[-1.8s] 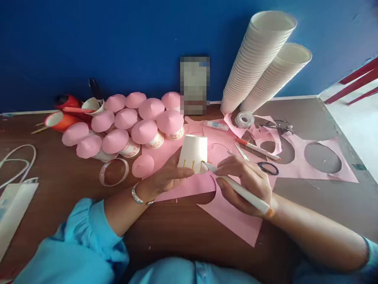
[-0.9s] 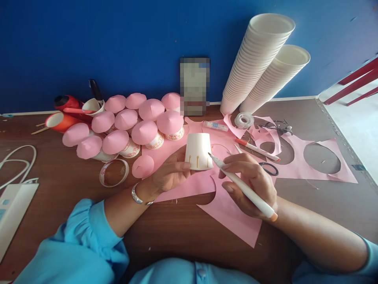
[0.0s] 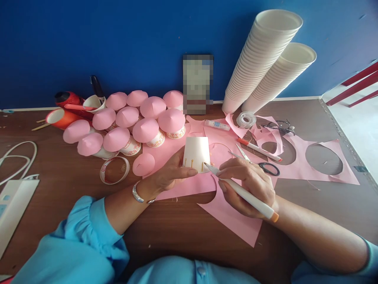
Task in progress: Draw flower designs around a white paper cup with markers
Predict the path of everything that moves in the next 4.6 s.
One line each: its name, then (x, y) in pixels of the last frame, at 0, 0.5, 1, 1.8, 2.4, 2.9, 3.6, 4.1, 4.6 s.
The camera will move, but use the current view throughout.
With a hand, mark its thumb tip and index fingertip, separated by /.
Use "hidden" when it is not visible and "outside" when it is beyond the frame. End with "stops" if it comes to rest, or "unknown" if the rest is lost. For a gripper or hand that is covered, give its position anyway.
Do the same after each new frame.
left hand: (202, 170)/(205, 155) (203, 173)/(207, 156) (204, 174)/(209, 150) (202, 173)/(206, 158) (196, 170)/(207, 147) (202, 171)/(205, 153) (205, 174)/(210, 148) (205, 174)/(208, 151) (204, 174)/(207, 148)

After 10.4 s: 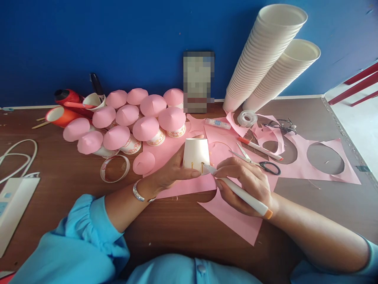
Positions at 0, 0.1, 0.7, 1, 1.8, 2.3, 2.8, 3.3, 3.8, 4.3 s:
left hand: (206, 173)/(209, 143) (206, 172)/(209, 143) (205, 168)/(209, 145) (202, 163)/(208, 138) (206, 169)/(210, 143) (205, 170)/(210, 142) (204, 169)/(210, 142) (204, 168)/(209, 140) (200, 163)/(207, 141) (198, 161)/(206, 142)

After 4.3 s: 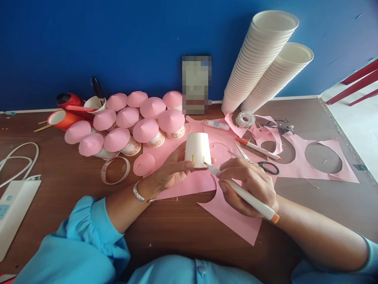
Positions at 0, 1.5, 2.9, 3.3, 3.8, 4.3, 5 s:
white marker with orange end: (242, 192) (237, 192) (241, 187) (229, 159) (227, 156) (240, 182) (240, 189)
left hand: (197, 162)/(205, 143) (206, 174)/(207, 154) (203, 175)/(209, 149) (200, 165)/(209, 147) (200, 173)/(210, 147) (203, 171)/(202, 146) (206, 167)/(203, 149)
right hand: (223, 178)/(219, 182) (218, 179)/(216, 182) (222, 178)/(215, 173) (203, 184)/(213, 146) (203, 176)/(211, 143) (228, 184)/(213, 160) (224, 181)/(218, 177)

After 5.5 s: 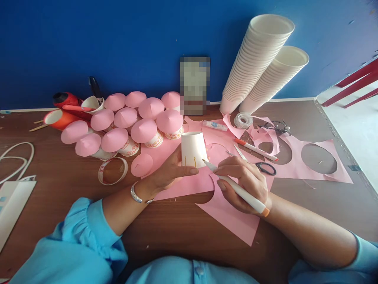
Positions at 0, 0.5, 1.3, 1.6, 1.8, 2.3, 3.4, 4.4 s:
white marker with orange end: (236, 187) (235, 187) (235, 187) (235, 187) (235, 187) (234, 185) (236, 183) (271, 187)
left hand: (205, 169)/(204, 151) (203, 170)/(204, 146) (205, 170)/(205, 148) (205, 170)/(205, 150) (206, 170)/(205, 151) (205, 169)/(204, 151) (213, 176)/(204, 150) (192, 166)/(203, 152)
right hand: (219, 177)/(214, 176) (220, 177)/(213, 177) (220, 177)/(213, 177) (220, 176)/(214, 177) (220, 177)/(214, 176) (219, 174)/(214, 173) (219, 174)/(215, 168) (241, 185)/(238, 160)

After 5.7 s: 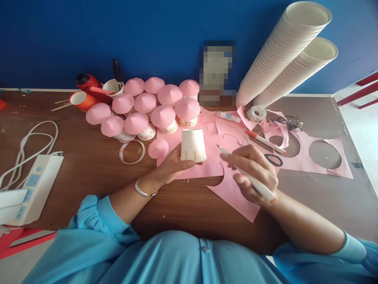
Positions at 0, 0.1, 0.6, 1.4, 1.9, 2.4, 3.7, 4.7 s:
white marker with orange end: (247, 174) (244, 182) (234, 183) (234, 181) (233, 181) (235, 182) (235, 179) (232, 178)
left hand: (196, 162)/(200, 149) (197, 163)/(200, 150) (198, 165)/(201, 150) (200, 166)/(202, 149) (201, 165)/(202, 150) (203, 167)/(202, 150) (204, 166)/(202, 152) (200, 164)/(204, 150)
right hand: (237, 176)/(223, 153) (228, 176)/(219, 165) (222, 176)/(216, 174) (222, 173)/(217, 172) (220, 174)/(218, 172) (221, 173)/(218, 171) (222, 171)/(218, 166) (220, 171)/(217, 169)

